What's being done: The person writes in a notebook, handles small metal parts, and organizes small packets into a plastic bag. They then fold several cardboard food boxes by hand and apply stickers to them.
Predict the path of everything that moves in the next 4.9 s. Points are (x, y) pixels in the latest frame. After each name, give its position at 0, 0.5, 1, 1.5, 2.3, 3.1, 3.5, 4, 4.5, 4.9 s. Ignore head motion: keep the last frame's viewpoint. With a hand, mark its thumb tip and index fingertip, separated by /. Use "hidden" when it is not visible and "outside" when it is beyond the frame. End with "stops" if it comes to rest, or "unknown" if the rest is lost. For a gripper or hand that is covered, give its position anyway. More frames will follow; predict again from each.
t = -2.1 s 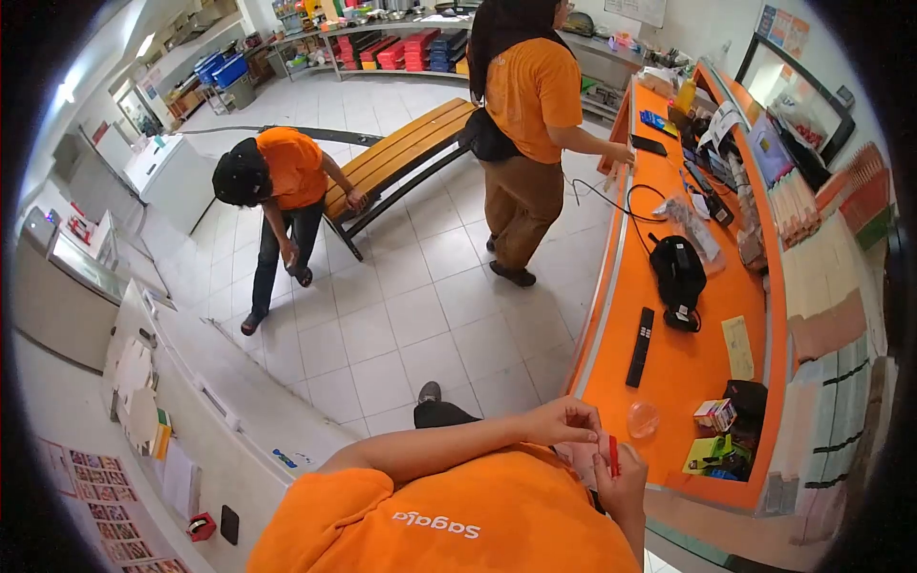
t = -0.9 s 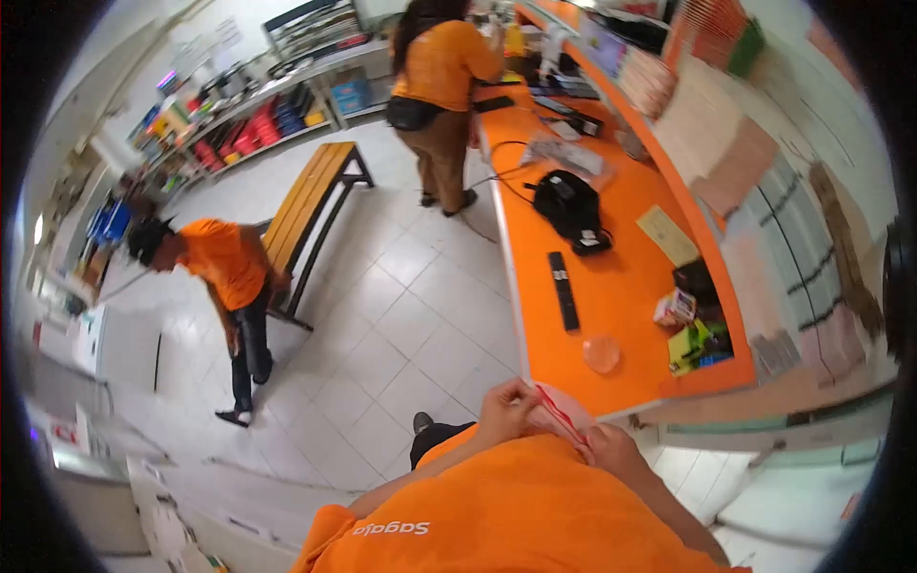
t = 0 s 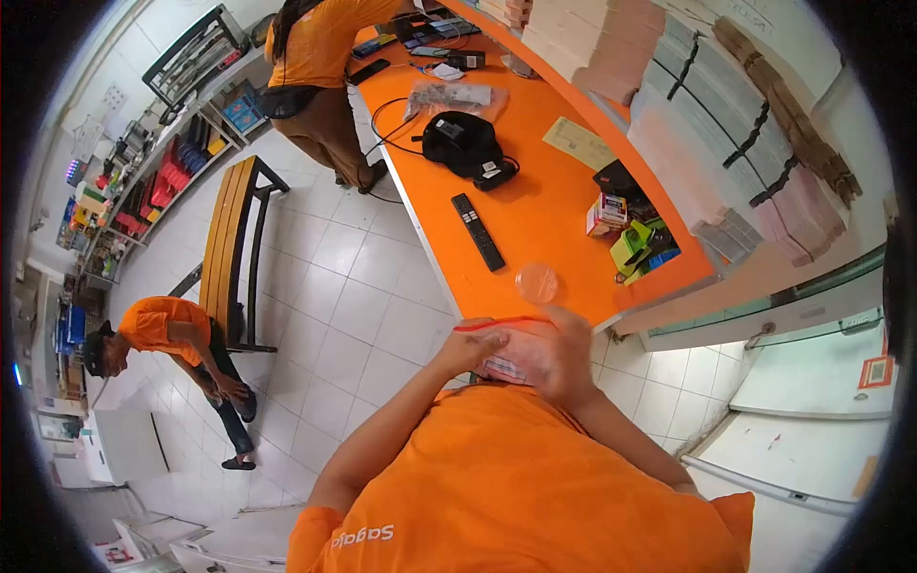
clear zip bag with red seal: (510, 351) (515, 335) (535, 312) (519, 301) (491, 198) (136, 395) hidden hidden hidden hidden
left hand: (506, 340)/(506, 331) (505, 330)/(512, 338) (500, 350)/(496, 305) (499, 353)/(490, 311) (357, 378)/(353, 367) outside (242, 530)/(240, 524) outside outside outside
right hand: (531, 341)/(559, 305) (491, 372)/(505, 321) (500, 356)/(512, 325) (514, 358)/(520, 308) (527, 215)/(543, 221) (322, 419)/(322, 409) (304, 440)/(300, 437) (251, 509)/(248, 508) (240, 568)/(228, 564) outside

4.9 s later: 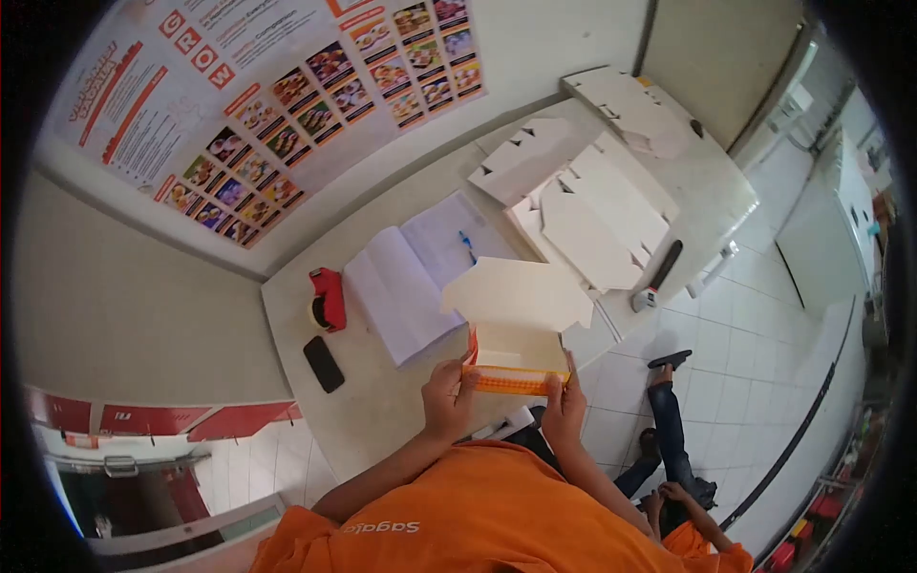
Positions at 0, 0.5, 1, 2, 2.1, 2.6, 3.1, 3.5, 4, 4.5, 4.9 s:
orange and white cardboard food box: (516, 341) (432, 337) (451, 453) (509, 331) stops
orange and white cardboard food box: (605, 215) (605, 215) (605, 215) (605, 215) (605, 215) (605, 215) (605, 214) (602, 222) (597, 212) (591, 209) (632, 193)
open notebook: (423, 275) (423, 275) (423, 275) (417, 224) (423, 233) stops
left hand: (479, 369)/(470, 353) (415, 383)/(390, 349) (435, 499)/(425, 459) (420, 244)/(410, 230) (471, 216)/(460, 203) (636, 262)/(631, 231) (611, 230)/(607, 223) (634, 274)/(638, 251) (639, 233)/(637, 227) (642, 201)/(632, 193) (692, 189)/(689, 171)
right hand: (553, 373)/(567, 349) (506, 361)/(496, 342) (507, 452)/(487, 412) (555, 331)/(560, 316) (576, 332)/(581, 318) (643, 301)/(654, 278) (653, 329)/(661, 315) (623, 409)/(630, 398) (619, 535)/(622, 533) (619, 531)/(622, 527) (625, 537)/(630, 533)

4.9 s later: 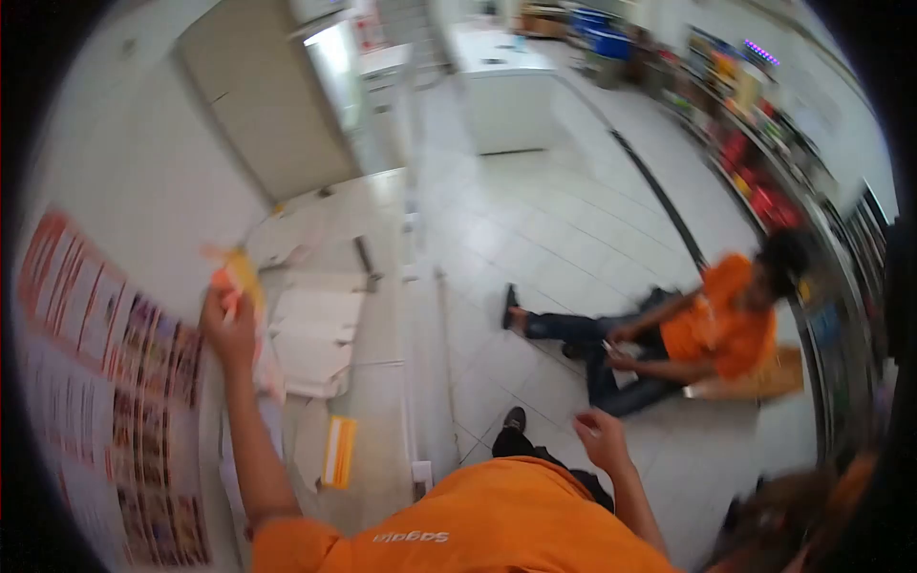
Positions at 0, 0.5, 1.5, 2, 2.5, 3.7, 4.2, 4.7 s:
orange and white cardboard food box: (249, 315) (571, 421) outside outside outside outside outside outside
left hand: (239, 286)/(228, 284) (532, 452)/(537, 427) (656, 551)/(665, 534) outside outside outside outside outside
right hand: (576, 422)/(577, 415) (545, 466)/(561, 471) outside outside outside unknown

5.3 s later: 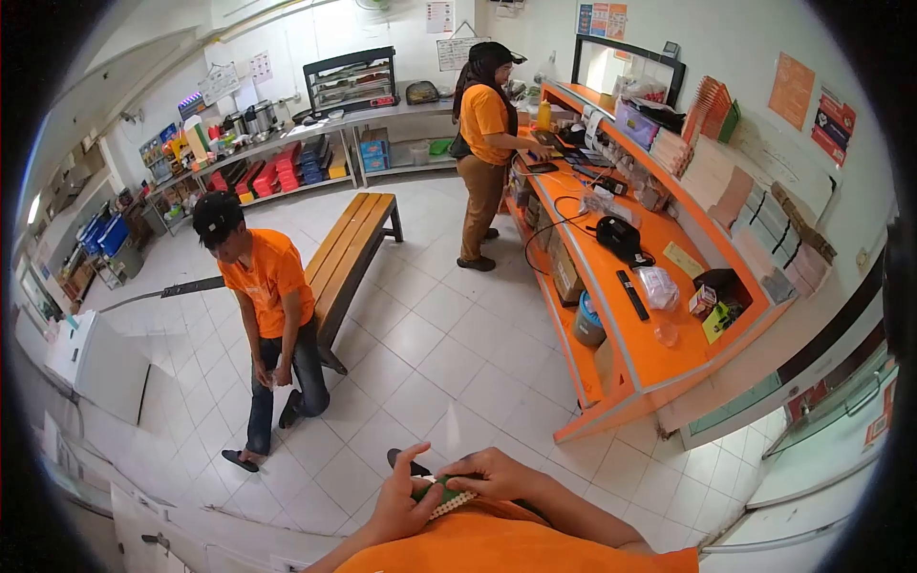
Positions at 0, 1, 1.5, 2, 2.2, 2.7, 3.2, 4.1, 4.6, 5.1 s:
orange and white cardboard food box: (441, 494) (343, 419) (255, 429) (217, 465) (210, 501) outside outside outside outside outside
left hand: (437, 481)/(420, 445) (304, 458)/(323, 421) (286, 464)/(289, 441) outside outside outside outside outside outside outside
right hand: (449, 479)/(438, 471) (414, 455)/(422, 446) (303, 439)/(311, 453) (194, 453)/(209, 489) (186, 507)/(207, 533) outside outside outside outside outside

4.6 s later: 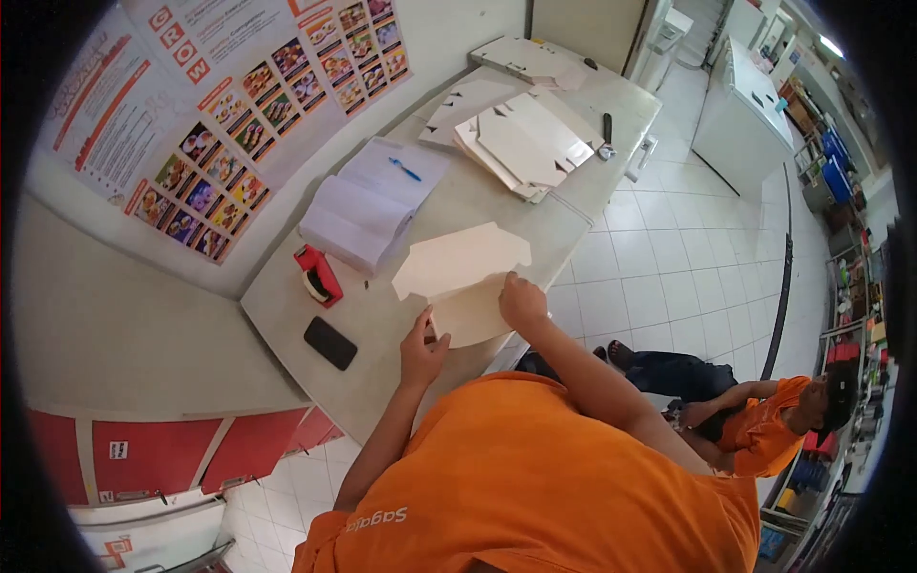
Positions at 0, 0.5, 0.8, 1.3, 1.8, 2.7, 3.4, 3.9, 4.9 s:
orange and white cardboard food box: (466, 289) (429, 283) stops
orange and white cardboard food box: (530, 138) (530, 138) (523, 143) (522, 151) (580, 186) (621, 436) (511, 509) (382, 476) (403, 423)
left hand: (446, 331)/(431, 302) (438, 328)/(395, 312) (426, 329)/(385, 322) (483, 260)/(456, 240) (599, 220)/(582, 193) (582, 421)/(600, 388) (475, 513)/(484, 490) (357, 488)/(381, 468) (397, 416)/(390, 374)
right hand: (505, 286)/(513, 280) (529, 213)/(536, 206) (581, 133)/(596, 128) (576, 123)/(576, 121) (654, 231)/(637, 225) (664, 489)/(692, 472) outside (389, 547)/(392, 540) (392, 418)/(400, 384)

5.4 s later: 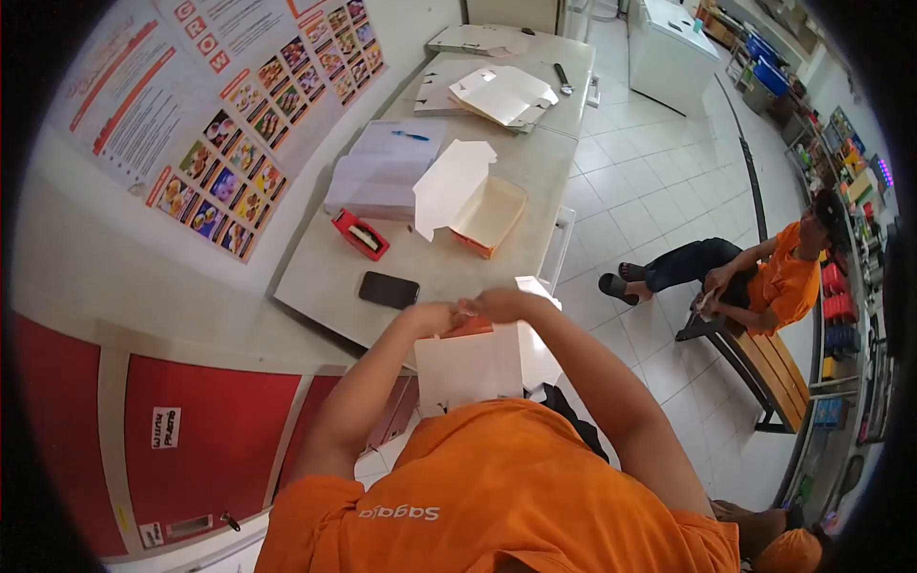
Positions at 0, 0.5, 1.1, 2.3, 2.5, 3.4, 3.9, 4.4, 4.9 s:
orange and white cardboard food box: (473, 358) (474, 367) (482, 345) (461, 348) (456, 346) (471, 356) (454, 360) (458, 358) (502, 343)
left hand: (466, 312)/(460, 312) (475, 320)/(461, 316) (382, 271)/(430, 294) (488, 321)/(476, 313) (491, 344)/(482, 315) (509, 315)/(494, 322) (494, 324)/(467, 326) (494, 316)/(471, 314) (518, 281)/(498, 294)
right hand: (465, 317)/(467, 305) (465, 305)/(477, 307) (466, 304)/(494, 308) (500, 329)/(503, 323) (499, 336)/(501, 321) (500, 320)/(496, 324) (497, 327)/(497, 320) (496, 310)/(510, 310) (543, 317)/(535, 317)

